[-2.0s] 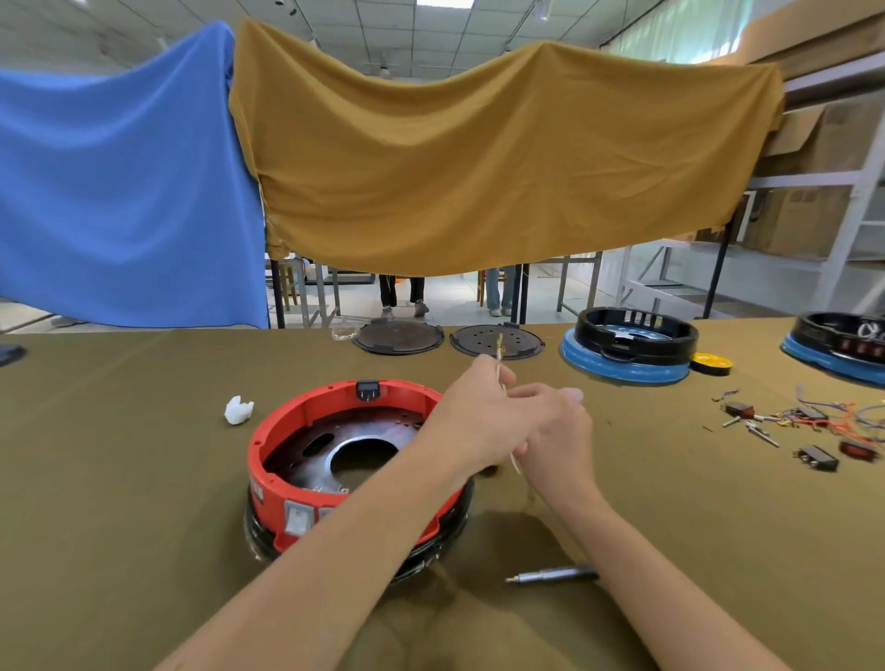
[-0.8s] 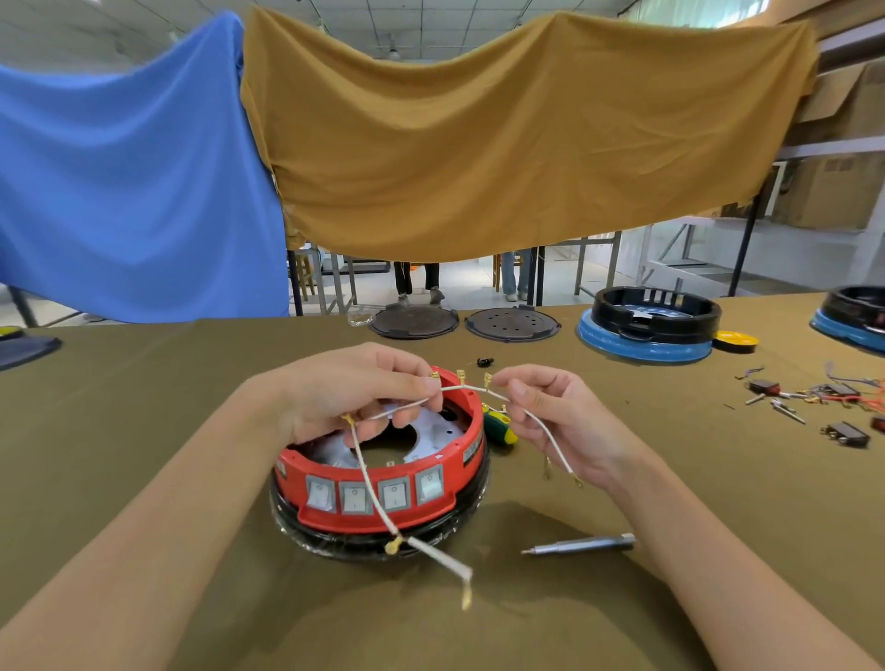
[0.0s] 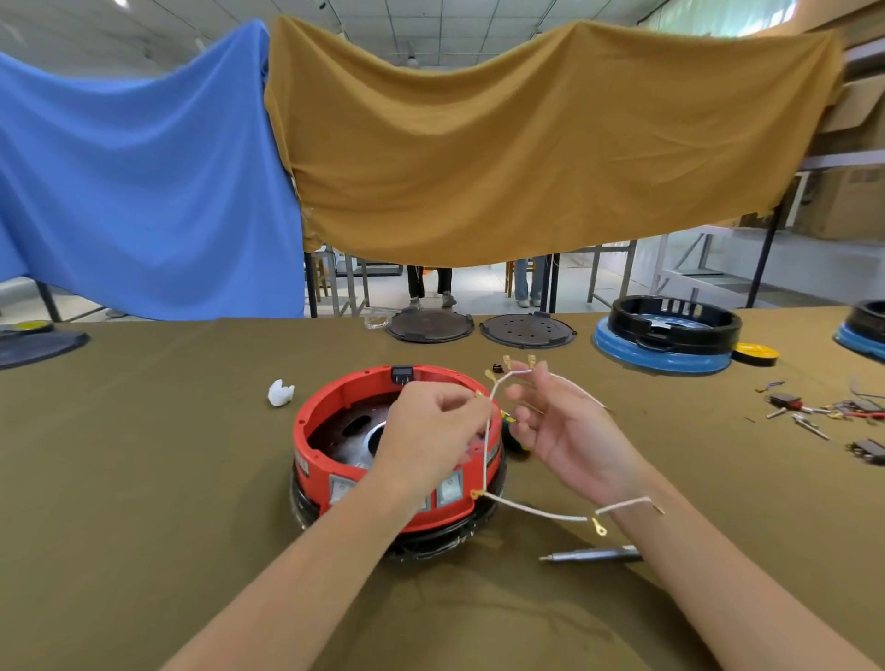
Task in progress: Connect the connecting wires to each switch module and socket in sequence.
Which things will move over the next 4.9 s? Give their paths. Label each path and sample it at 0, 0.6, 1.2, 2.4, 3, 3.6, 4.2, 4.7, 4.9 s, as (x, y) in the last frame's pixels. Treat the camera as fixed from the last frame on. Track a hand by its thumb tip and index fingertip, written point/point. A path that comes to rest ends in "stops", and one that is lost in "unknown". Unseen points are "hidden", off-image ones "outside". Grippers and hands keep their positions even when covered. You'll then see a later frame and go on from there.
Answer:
white wire with brass terminals: (494, 390) (523, 413) (490, 401) (362, 398) (377, 411) (385, 456) (382, 456) (383, 460) (377, 470)
round red and black appliance housing: (397, 461) (386, 464) (407, 568) (398, 544) stops
left hand: (485, 405)/(487, 427) (430, 480)/(456, 468) (275, 498)/(287, 517) (361, 402)/(359, 411) (365, 416)/(367, 455) (366, 458)/(357, 471) (372, 464)/(355, 479) (373, 476)/(344, 477) (390, 460)/(383, 433)
right hand: (531, 368)/(501, 371) (535, 371)/(524, 374) (482, 366)/(481, 369) (416, 391)/(415, 371) (426, 430)/(425, 395) (436, 439)/(430, 450) (435, 435)/(421, 440) (417, 449)/(425, 456) (415, 452)/(419, 453)

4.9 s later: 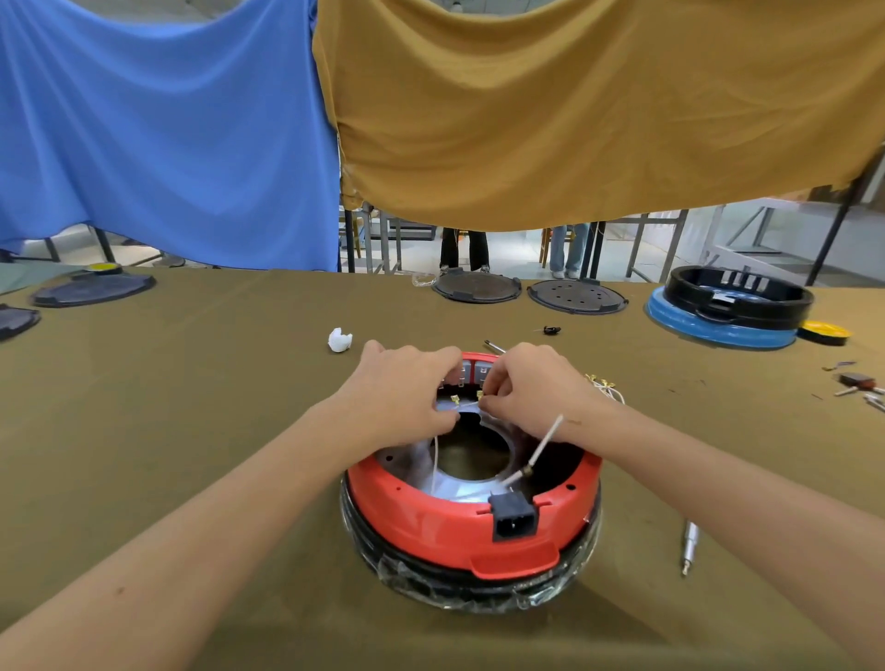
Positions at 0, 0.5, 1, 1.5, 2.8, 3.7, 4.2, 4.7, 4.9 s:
white wire with brass terminals: (445, 412) (445, 438) (438, 433) (441, 438) stops
left hand: (458, 404)/(452, 378) (473, 390)/(461, 395) (472, 395)/(464, 396) stops

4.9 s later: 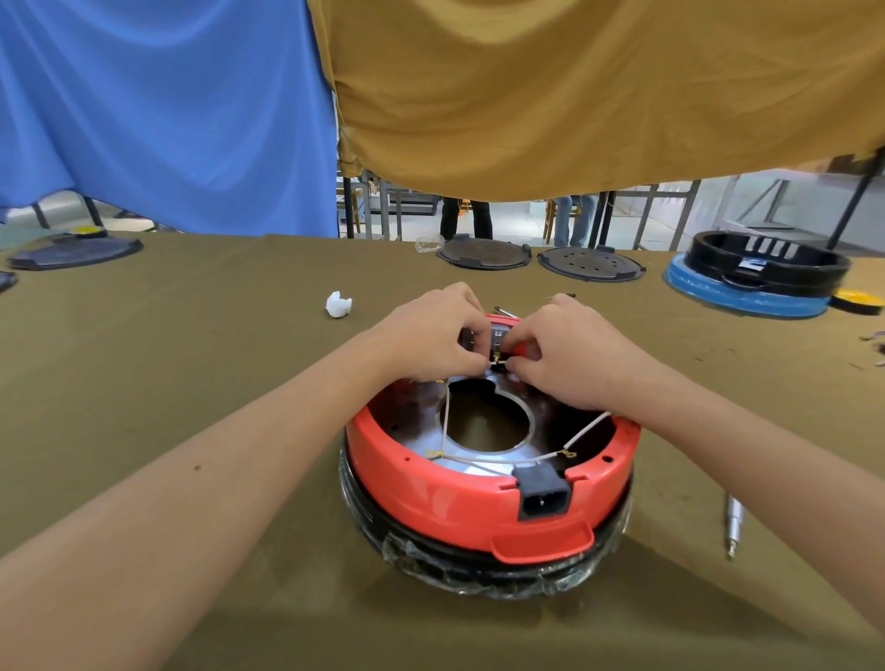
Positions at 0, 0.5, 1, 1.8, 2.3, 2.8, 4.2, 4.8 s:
white wire with brass terminals: (447, 411) (445, 410) (444, 406) (447, 404) (448, 396) (443, 396) (422, 391) (418, 394)
left hand: (484, 360)/(481, 364) (484, 360)/(481, 364) (485, 359)/(478, 360) (482, 360)/(483, 360) (474, 329)/(476, 309) (461, 330)/(466, 315) (465, 362)/(474, 364) (464, 360)/(476, 362)
right hand: (505, 348)/(489, 352) (502, 348)/(483, 352) (488, 357)/(509, 318) (489, 352)/(510, 336) (488, 350)/(486, 318) (469, 365)/(480, 364) (482, 360)/(472, 353) (478, 363)/(469, 356)

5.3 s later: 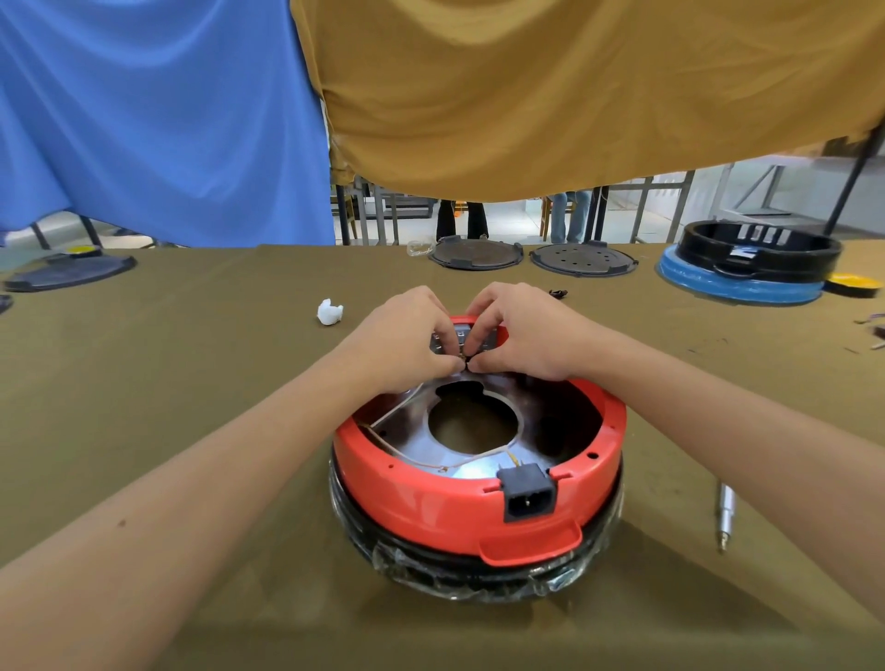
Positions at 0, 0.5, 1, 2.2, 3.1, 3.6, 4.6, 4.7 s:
white wire with brass terminals: (405, 400) (422, 406) (412, 399) (411, 397) (413, 398) (420, 399) stops
right hand: (463, 367)/(462, 361) (464, 366)/(467, 369) (465, 365)/(468, 371) (465, 362)/(469, 368) (465, 363)/(470, 370) (458, 362)/(467, 325) (451, 356)/(452, 317) (450, 355)/(451, 318)

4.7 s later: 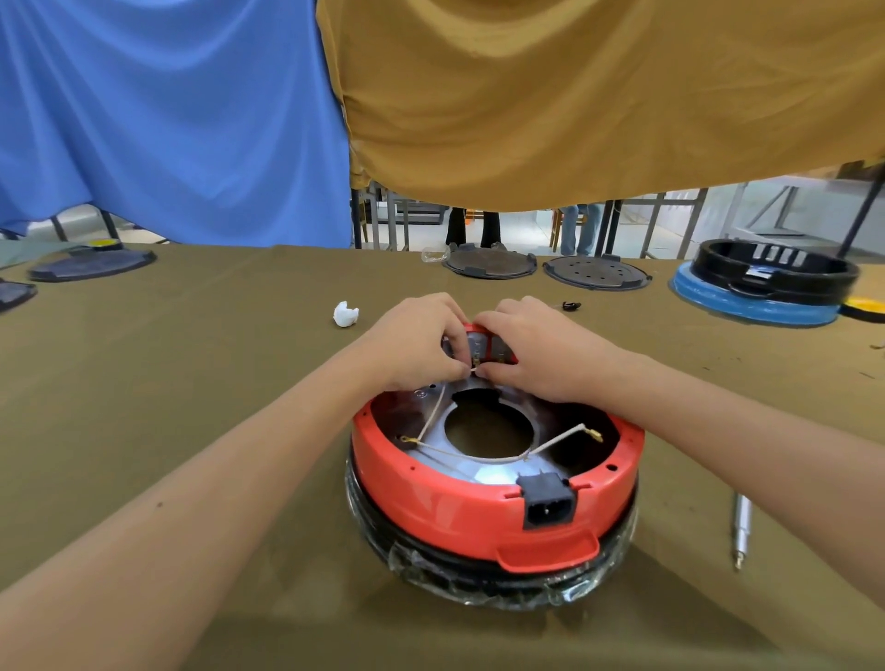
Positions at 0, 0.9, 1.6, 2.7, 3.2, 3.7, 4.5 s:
white wire with brass terminals: (437, 403) (436, 401) (431, 399) (413, 400) (415, 405) (423, 403) (427, 405)
left hand: (467, 367)/(470, 368) (442, 340)/(453, 327) (461, 345)/(455, 324) (462, 375)/(468, 379) (461, 376)/(467, 380) (462, 380)/(469, 383) (457, 377)/(458, 382)
right hand: (467, 362)/(469, 326) (469, 361)/(465, 321) (470, 362)/(477, 371) (469, 373)/(467, 369) stops

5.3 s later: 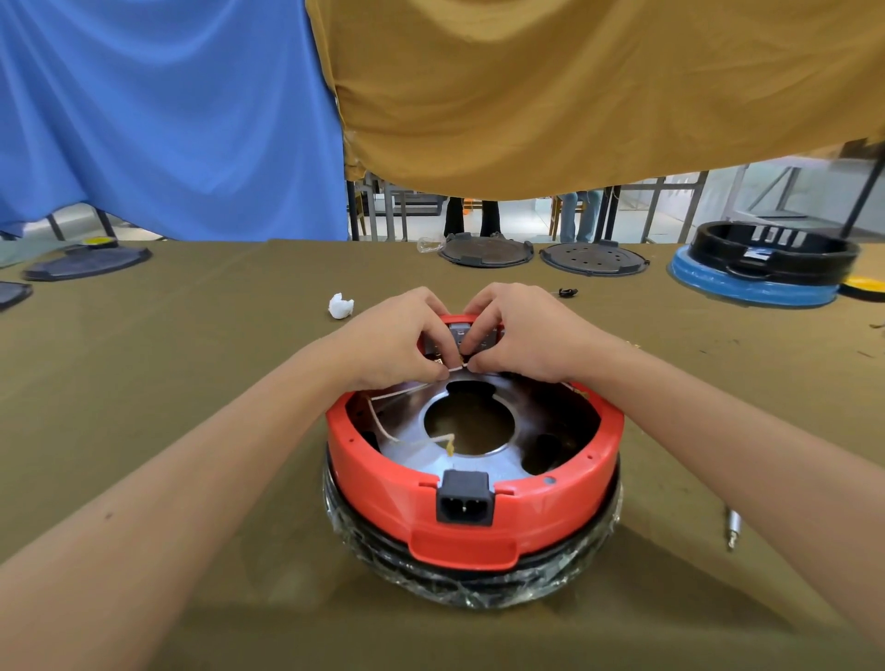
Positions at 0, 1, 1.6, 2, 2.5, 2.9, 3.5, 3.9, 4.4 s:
left hand: (449, 371)/(465, 371) (447, 363)/(460, 361) (449, 363)/(459, 369) (449, 362)/(455, 366) (442, 358)/(451, 366) (446, 360)/(453, 364) (445, 358)/(451, 364) (443, 357)/(452, 364) (439, 349)/(448, 356)
right hand: (468, 361)/(456, 358) (469, 359)/(461, 360) (467, 355)/(463, 356) (459, 358)/(453, 328) (454, 348)/(454, 328) (457, 353)/(449, 321) (469, 353)/(460, 326) (481, 360)/(459, 326) (481, 359)/(459, 326)

